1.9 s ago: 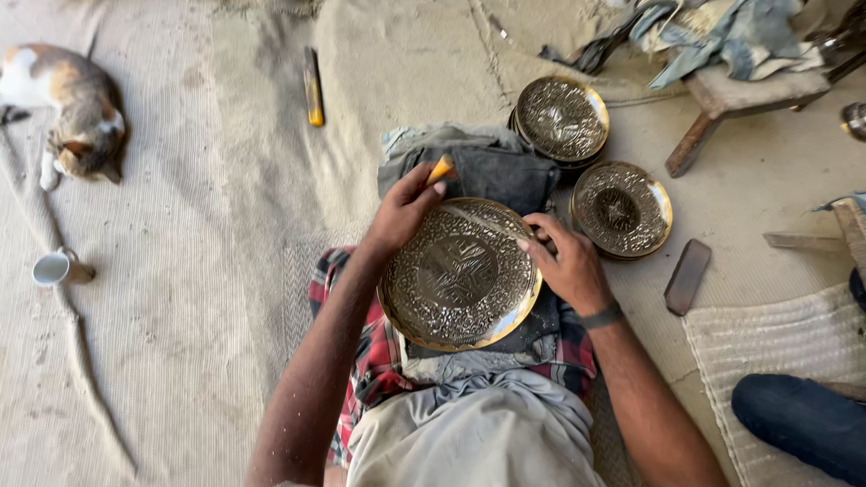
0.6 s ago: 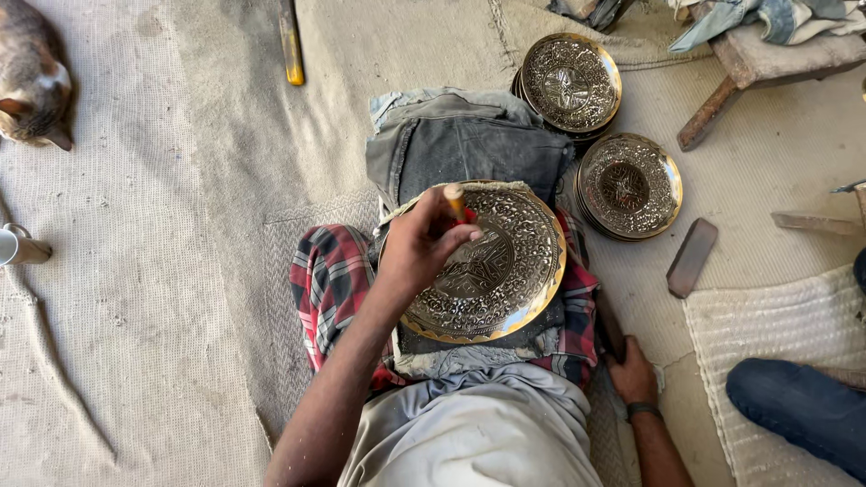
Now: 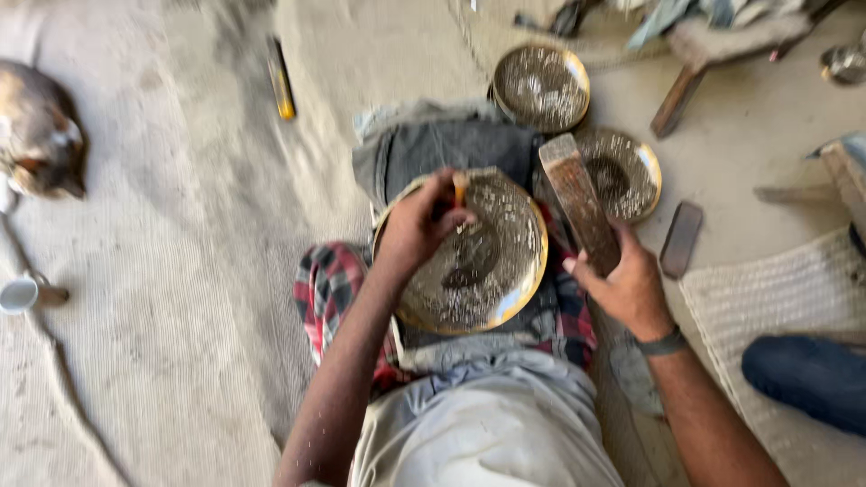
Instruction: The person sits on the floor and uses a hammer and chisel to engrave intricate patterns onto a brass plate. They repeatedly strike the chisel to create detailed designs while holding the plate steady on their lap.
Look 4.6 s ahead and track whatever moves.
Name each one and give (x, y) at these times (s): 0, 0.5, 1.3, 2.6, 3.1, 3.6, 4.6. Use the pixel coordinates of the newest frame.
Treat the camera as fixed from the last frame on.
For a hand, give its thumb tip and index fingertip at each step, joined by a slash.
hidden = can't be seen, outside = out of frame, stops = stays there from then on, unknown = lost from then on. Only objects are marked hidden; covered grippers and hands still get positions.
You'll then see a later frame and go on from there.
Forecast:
wooden mallet bar: (585, 216) (562, 213) (576, 177) (578, 210) (580, 209) (585, 221) (579, 192)
left hand: (472, 213)/(454, 166) (470, 218)/(464, 182) (466, 219)/(458, 184) (472, 217)/(459, 194) (468, 217)/(465, 179) (471, 214)/(473, 183) (471, 195)/(465, 176)
right hand: (577, 252)/(601, 206) (571, 243)/(572, 181) (586, 219)/(593, 167) (584, 236)/(587, 179) (595, 239)/(595, 187) (591, 243)/(607, 186) (588, 220)/(599, 170)

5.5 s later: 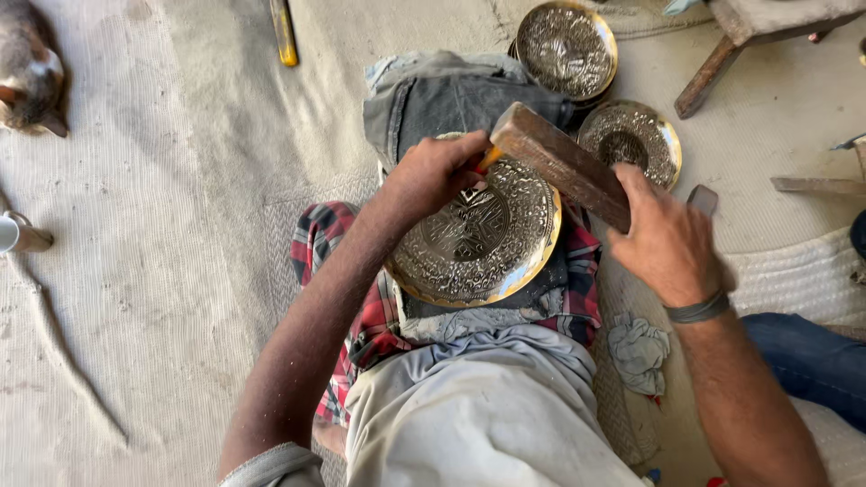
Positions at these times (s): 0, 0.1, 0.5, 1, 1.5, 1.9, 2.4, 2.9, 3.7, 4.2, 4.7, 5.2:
orange-handled chisel: (486, 162) (487, 159) (485, 163) (485, 160) (485, 162) (485, 167) (452, 187) (461, 194) (459, 185) (459, 186) (437, 178) (467, 242)
wooden mallet bar: (595, 187) (611, 164) (596, 192) (673, 154) (596, 196) (597, 199) (583, 197) (588, 179) (572, 173) (577, 169) (613, 184) hidden
left hand: (488, 182)/(482, 162) (488, 179)/(490, 145) (489, 182)/(482, 158) (484, 186)/(488, 151) (482, 187)/(486, 156) (481, 185)/(483, 165) (464, 206)/(449, 163) (471, 210)/(460, 178) (468, 205)/(456, 160) (466, 204)/(458, 163) (446, 192)/(436, 163) (495, 448)/(513, 429)
right hand: (613, 205)/(628, 166) (609, 216)/(631, 162) (613, 205)/(631, 168) (604, 220)/(635, 188) (602, 231)/(619, 180) (610, 220)/(629, 180) (589, 237)/(601, 180) (593, 202)/(581, 139) (600, 214)/(600, 146) (601, 226)/(595, 156) (624, 232)/(646, 175) (638, 344)/(621, 343)

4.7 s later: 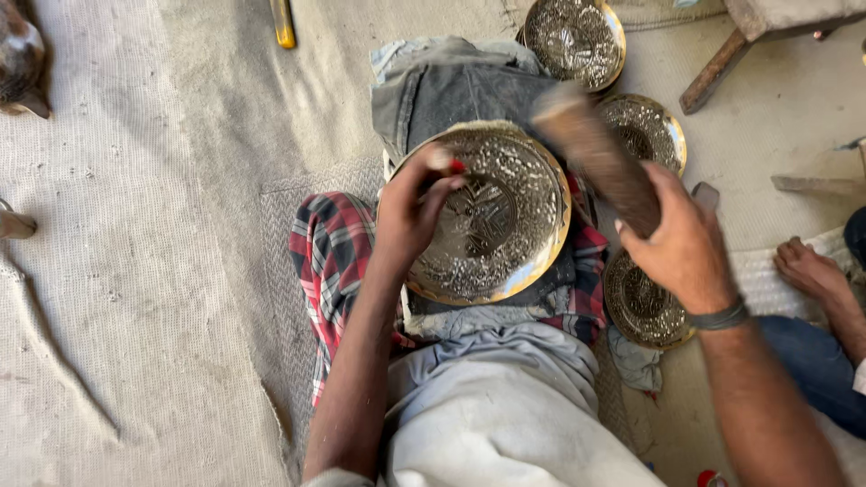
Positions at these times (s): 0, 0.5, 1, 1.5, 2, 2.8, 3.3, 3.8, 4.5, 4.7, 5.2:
large engraved brass plate: (478, 214) (478, 214) (478, 214) (478, 214) (478, 214) (478, 214) (478, 214) (478, 214) (486, 234) (487, 233) (481, 228)
orange-handled chisel: (448, 165) (478, 231) (514, 309) (558, 404) (508, 361) (351, 159) (456, 122) (425, 142) (380, 182) (382, 194) (394, 178)
thin beige rope: (479, 124) (479, 124) (479, 124) (479, 124) (479, 124) (588, 229) (480, 138) (480, 142) (554, 173) (570, 179) (468, 163)
small engraved brass plate: (652, 298) (652, 298) (613, 308) (661, 264) (640, 137) stops
left hand: (456, 179)/(448, 149) (509, 435)/(527, 417) (546, 427)/(558, 416) (524, 430)/(556, 391) (499, 382)/(515, 344) (361, 182)/(358, 157) (446, 146)/(444, 111) (424, 166)/(421, 134) (387, 200)/(376, 177) (400, 204)/(394, 183) (420, 188)/(410, 184)
right hand: (628, 226)/(654, 170) (631, 336)/(613, 334) (609, 310)/(591, 306) (648, 301)/(635, 296) (592, 309)/(608, 285) (592, 271)/(593, 236) (483, 154)/(478, 144) (593, 170)/(595, 157) (576, 231)/(578, 199) (568, 191)/(563, 175) (516, 168)/(505, 156)

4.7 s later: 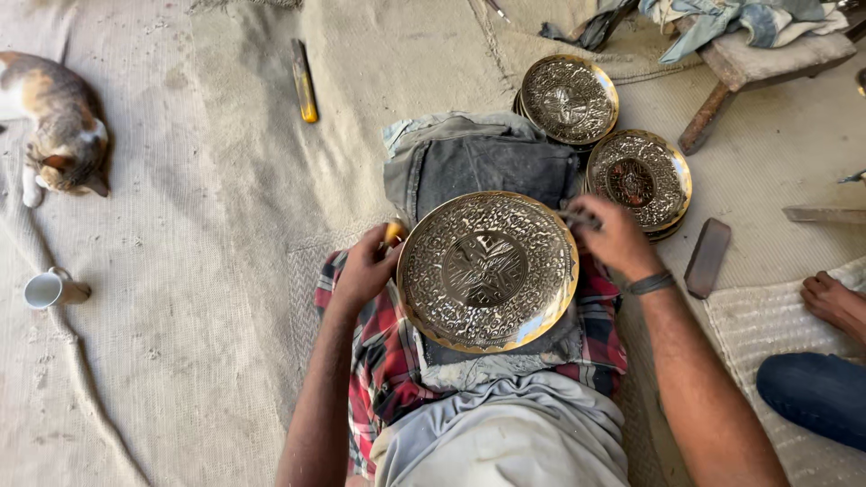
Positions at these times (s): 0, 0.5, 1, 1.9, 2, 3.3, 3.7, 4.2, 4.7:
orange-handled chisel: (392, 235) (401, 221) (392, 252) (362, 270) (374, 255) (481, 225) (482, 223) stops
wooden mallet bar: hidden hidden hidden hidden hidden (602, 194) (628, 190) (620, 218) (618, 194)
thin beige rope: (566, 216) (461, 210) (475, 235) (433, 203) stops
left hand: (409, 244)/(403, 225) (425, 229)/(417, 225) (404, 255)/(392, 246) (376, 283)/(370, 259) (385, 272)/(377, 244) (487, 242)/(479, 203) (488, 241)/(480, 200) (489, 238)/(486, 198) (489, 237)/(488, 197)
right hand: (573, 223)/(568, 207) (516, 206)/(503, 196) (554, 238)/(556, 214) unknown

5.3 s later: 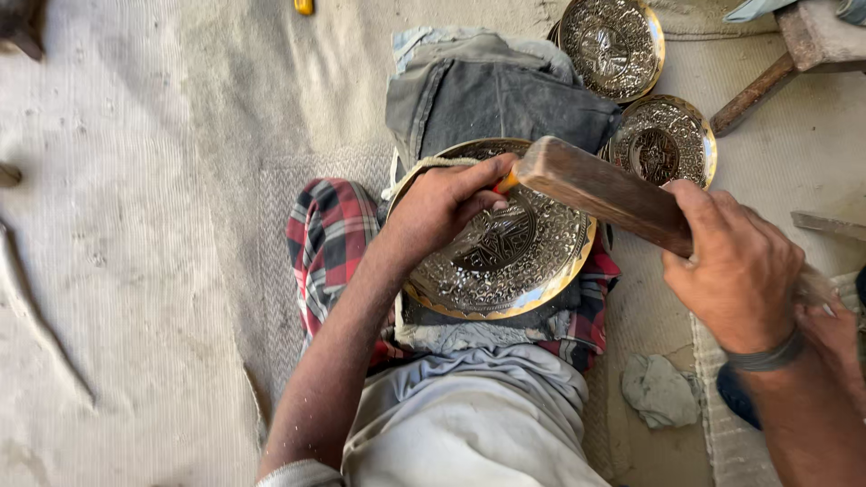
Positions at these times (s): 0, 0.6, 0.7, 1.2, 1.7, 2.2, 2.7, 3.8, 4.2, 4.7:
wooden mallet bar: (649, 216) (660, 208) (755, 175) (744, 157) (635, 198) (634, 200) (626, 202) (642, 194) (726, 160) (693, 187)
right hand: (658, 244)/(681, 181) (669, 230)/(705, 181) (671, 217)/(716, 173) (667, 214)/(705, 160) (662, 222)/(679, 158) (657, 218)/(676, 171) (646, 233)/(667, 182) (643, 231)/(681, 187) (650, 226)/(672, 199) (649, 236)/(670, 209)

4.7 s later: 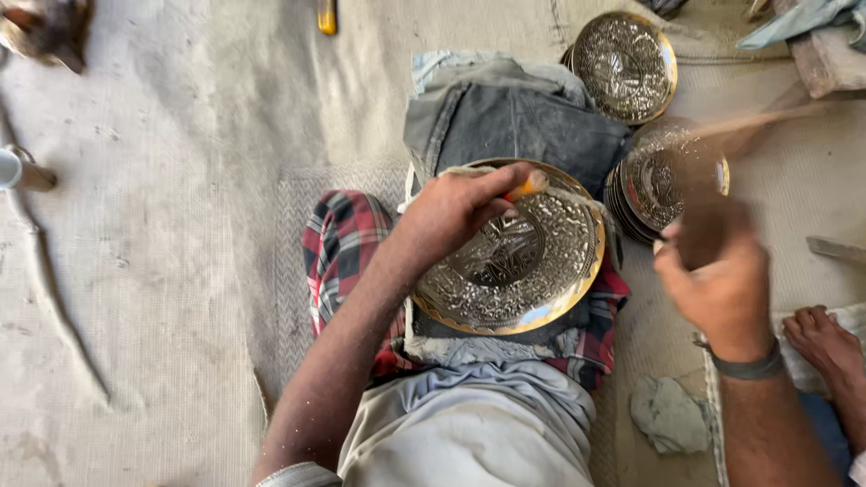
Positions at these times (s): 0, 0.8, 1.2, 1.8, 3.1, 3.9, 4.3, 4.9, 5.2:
orange-handled chisel: (521, 189) (521, 189) (525, 190) (527, 188) (469, 196) (506, 187) (492, 182) (513, 191) (508, 191)
wooden mallet bar: (704, 203) (680, 206) (640, 229) (723, 206) (626, 169) (665, 204) (660, 193) (657, 204) (652, 222)
left hand: (515, 211)/(526, 168) (515, 210)/(532, 169) (515, 209)/(532, 171) (514, 206)/(538, 171) (477, 200)/(460, 168) (506, 212)/(516, 170) (497, 208)/(488, 158) (511, 214)/(513, 164) (510, 215)/(512, 165)
right hand: (659, 250)/(681, 224) (650, 249)/(683, 213) (641, 263)/(667, 230) (640, 262)/(678, 218) (641, 183)/(611, 113) (650, 248)/(673, 190) (668, 242)/(687, 171) (669, 234)/(690, 179) (663, 250)/(679, 187)

